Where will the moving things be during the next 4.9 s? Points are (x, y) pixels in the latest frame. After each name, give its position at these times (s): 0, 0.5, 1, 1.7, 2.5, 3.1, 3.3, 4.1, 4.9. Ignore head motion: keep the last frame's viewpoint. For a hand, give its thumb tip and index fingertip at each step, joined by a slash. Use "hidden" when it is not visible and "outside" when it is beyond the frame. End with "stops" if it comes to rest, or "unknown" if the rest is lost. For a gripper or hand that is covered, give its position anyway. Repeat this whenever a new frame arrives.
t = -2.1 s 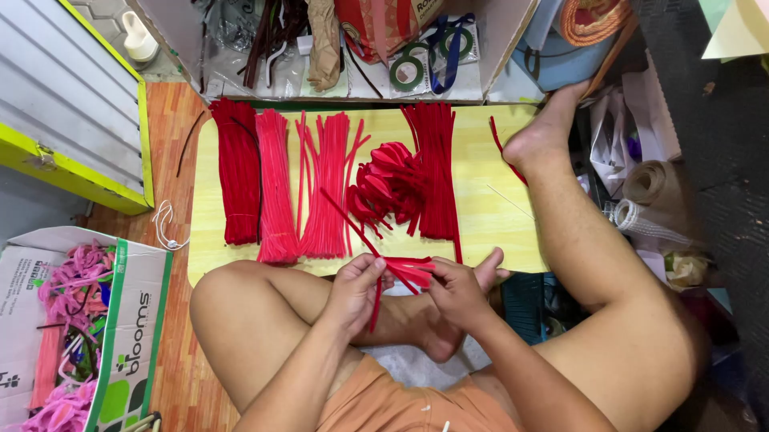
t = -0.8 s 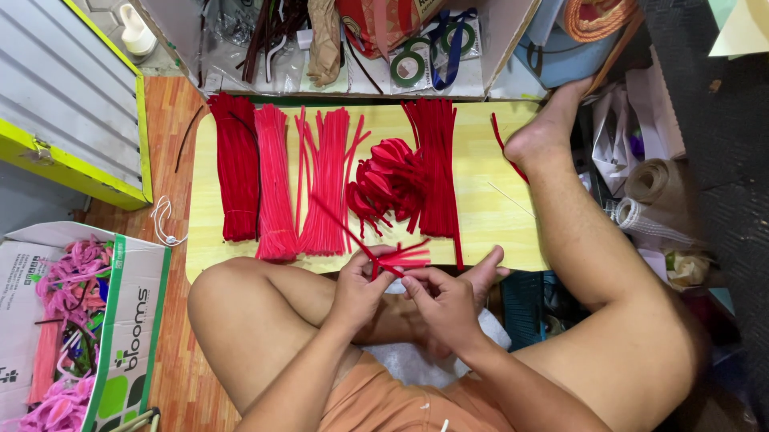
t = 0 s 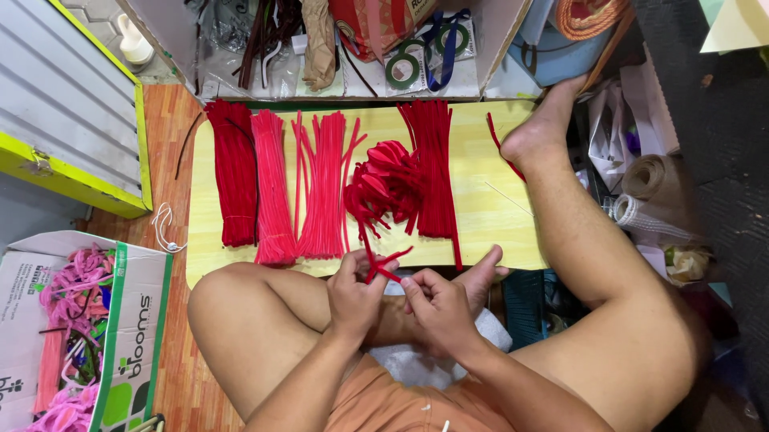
red and pink pipe cleaner petal: (377, 268) (400, 268) (401, 275) (394, 270) (391, 266) (390, 266) (396, 270) (397, 268) (393, 263)
left hand: (393, 264)/(373, 256) (395, 270)/(393, 278) (398, 264)/(399, 263) (392, 256)/(392, 257) (385, 258)/(386, 258) (383, 254)/(381, 253) (390, 260)/(386, 257) (403, 277)/(401, 272) (378, 258)/(382, 256)
right hand: (587, 66)/(525, 52) (590, 64)/(526, 52) (595, 62)/(531, 54) (601, 37)/(518, 63) (610, 41)/(530, 71) (604, 42)/(530, 76) (606, 41)/(530, 74) (604, 45)/(530, 69) (593, 60)/(527, 49)

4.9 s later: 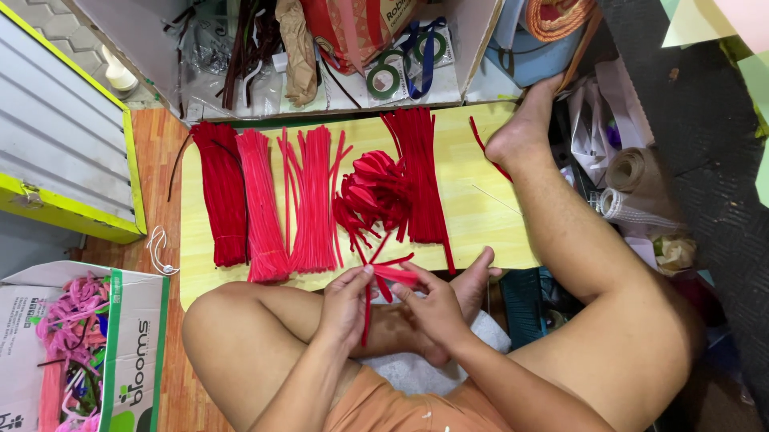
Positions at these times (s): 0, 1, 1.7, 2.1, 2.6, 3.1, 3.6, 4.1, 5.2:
red and pink pipe cleaner petal: (384, 275) (393, 279) (381, 277) (399, 281) (390, 284) (397, 294) stops
left hand: (371, 269)/(374, 267) (393, 301)/(394, 274) (377, 283)/(382, 272) (397, 288)/(405, 298) (394, 290)/(394, 307) (397, 301)/(399, 310) (403, 311)/(406, 304) (394, 300)/(402, 290) (393, 301)/(398, 314)
right hand: (563, 65)/(501, 56) (563, 71)/(520, 87) (561, 68)/(504, 60) (561, 66)/(510, 67) (553, 64)/(494, 57) (547, 64)/(490, 54) (547, 66)/(488, 55) (547, 64)/(484, 52) (553, 62)/(488, 52)

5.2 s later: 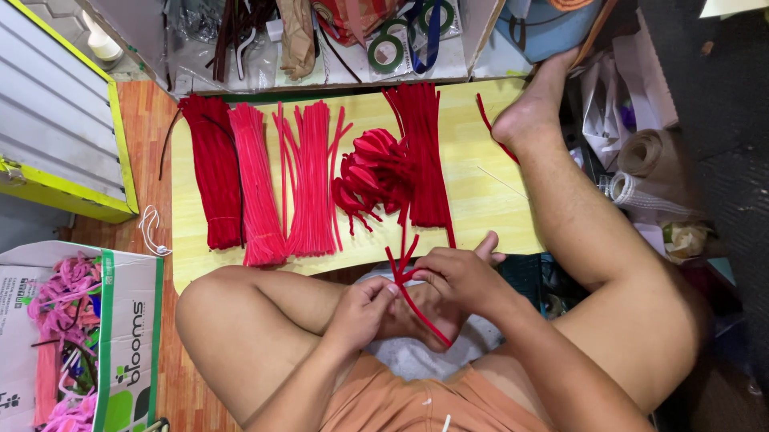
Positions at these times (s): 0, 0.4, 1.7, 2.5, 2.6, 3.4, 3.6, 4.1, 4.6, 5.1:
red and pink pipe cleaner petal: (399, 278) (394, 274) (391, 268) (407, 264) (409, 264) (409, 264) (406, 264) (400, 273) (400, 272) (394, 270)
left hand: (398, 284)/(402, 297) (397, 270)/(402, 273) (378, 249)/(370, 247) (381, 255)/(381, 253) (388, 262)/(380, 252) (385, 264)/(384, 263) (386, 257)/(385, 252) (403, 282)/(399, 268) (409, 279)/(395, 260) (399, 266)/(395, 265)
right hand: (583, 26)/(509, 16) (589, 34)/(525, 27) (603, 31)/(534, 30) (600, 38)/(545, 45) (602, 35)/(542, 46) (601, 36)/(536, 32) (465, 155)/(452, 145) (401, 271)/(394, 265) stops

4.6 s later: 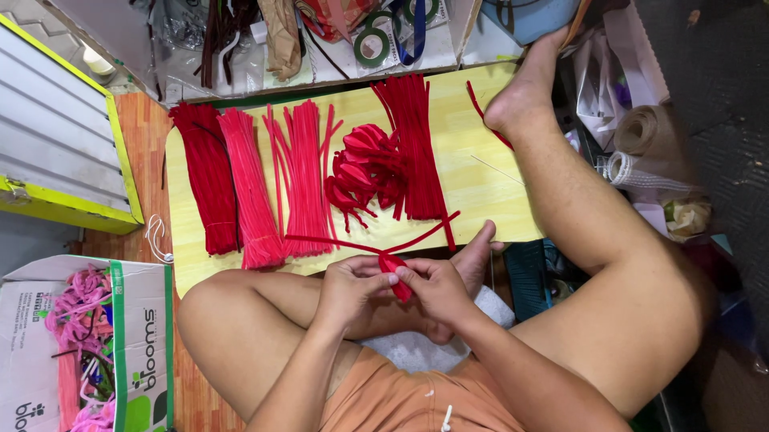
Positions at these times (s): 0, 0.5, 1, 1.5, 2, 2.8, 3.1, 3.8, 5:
left hand: (403, 277)/(390, 259) (393, 264)/(389, 263) (397, 269)/(378, 279) (387, 273)/(387, 265) (379, 256)/(387, 258) (382, 257)/(382, 261) (390, 265)/(388, 269) (381, 256)/(382, 260) (378, 258)/(379, 259)
right hand: (393, 268)/(387, 265) (394, 266)/(387, 263) (405, 256)/(399, 251) (405, 268)/(399, 265) (410, 259)/(393, 273) (398, 273)/(397, 258) (413, 269)/(411, 265) (401, 265)/(396, 263) (395, 276)/(391, 272)

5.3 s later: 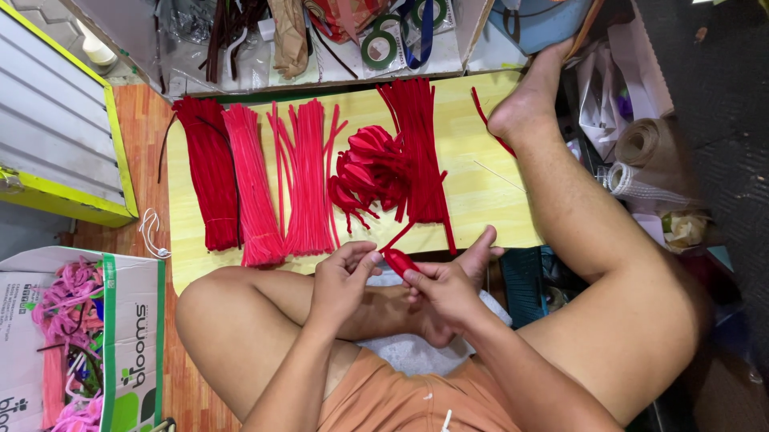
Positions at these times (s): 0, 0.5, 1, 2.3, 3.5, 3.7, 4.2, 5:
red and pink pipe cleaner petal: (398, 263) (398, 262) (394, 262) (397, 292) (404, 291) (384, 289) (384, 292) (378, 292)
thin wooden stick: (496, 173) (496, 173) (496, 173) (448, 196) hidden hidden hidden (386, 334)
left hand: (379, 255)/(378, 246) (391, 266)/(385, 258) (390, 268)/(375, 242) (391, 279)/(394, 278) (396, 310)/(389, 302) (366, 285)/(356, 284) (367, 290)/(355, 288) (371, 284)/(364, 284)
right hand: (404, 273)/(401, 267) (399, 270)/(394, 270) (398, 272)/(392, 268) (460, 218)/(449, 207) (439, 283)/(435, 282) (447, 319)/(438, 321) (442, 311)/(428, 310) (423, 325)/(434, 332)

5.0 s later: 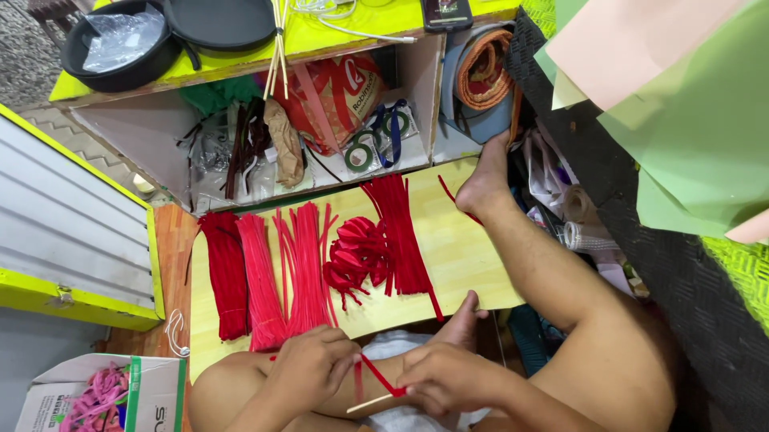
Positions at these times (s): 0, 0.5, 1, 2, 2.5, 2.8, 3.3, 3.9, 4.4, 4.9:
red and pink pipe cleaner petal: (364, 362) (366, 364) (387, 351) (393, 364) (394, 378) (385, 357) (392, 361) (404, 372) (397, 418) (402, 403)
thin wooden stick: (373, 402) (379, 373) (385, 344) (379, 341) (381, 396) (388, 339) (371, 340) hidden hidden hidden
left hand: (358, 355)/(352, 357) (359, 363)/(353, 364) (377, 383)/(372, 370) (391, 367)/(380, 367) (389, 371)/(387, 360) (378, 357)/(384, 348) (388, 361)/(379, 366) (394, 359)/(393, 366) (385, 396)/(380, 404) (380, 414)/(377, 409)
right hand: (408, 391)/(419, 397) (416, 362)/(406, 359) (421, 350)/(405, 343) (408, 343)/(406, 348) (411, 372)/(408, 374) (427, 355)/(444, 350) (401, 343)/(406, 353) (411, 354)/(408, 359) (405, 411)/(414, 411) (415, 386)/(430, 387)

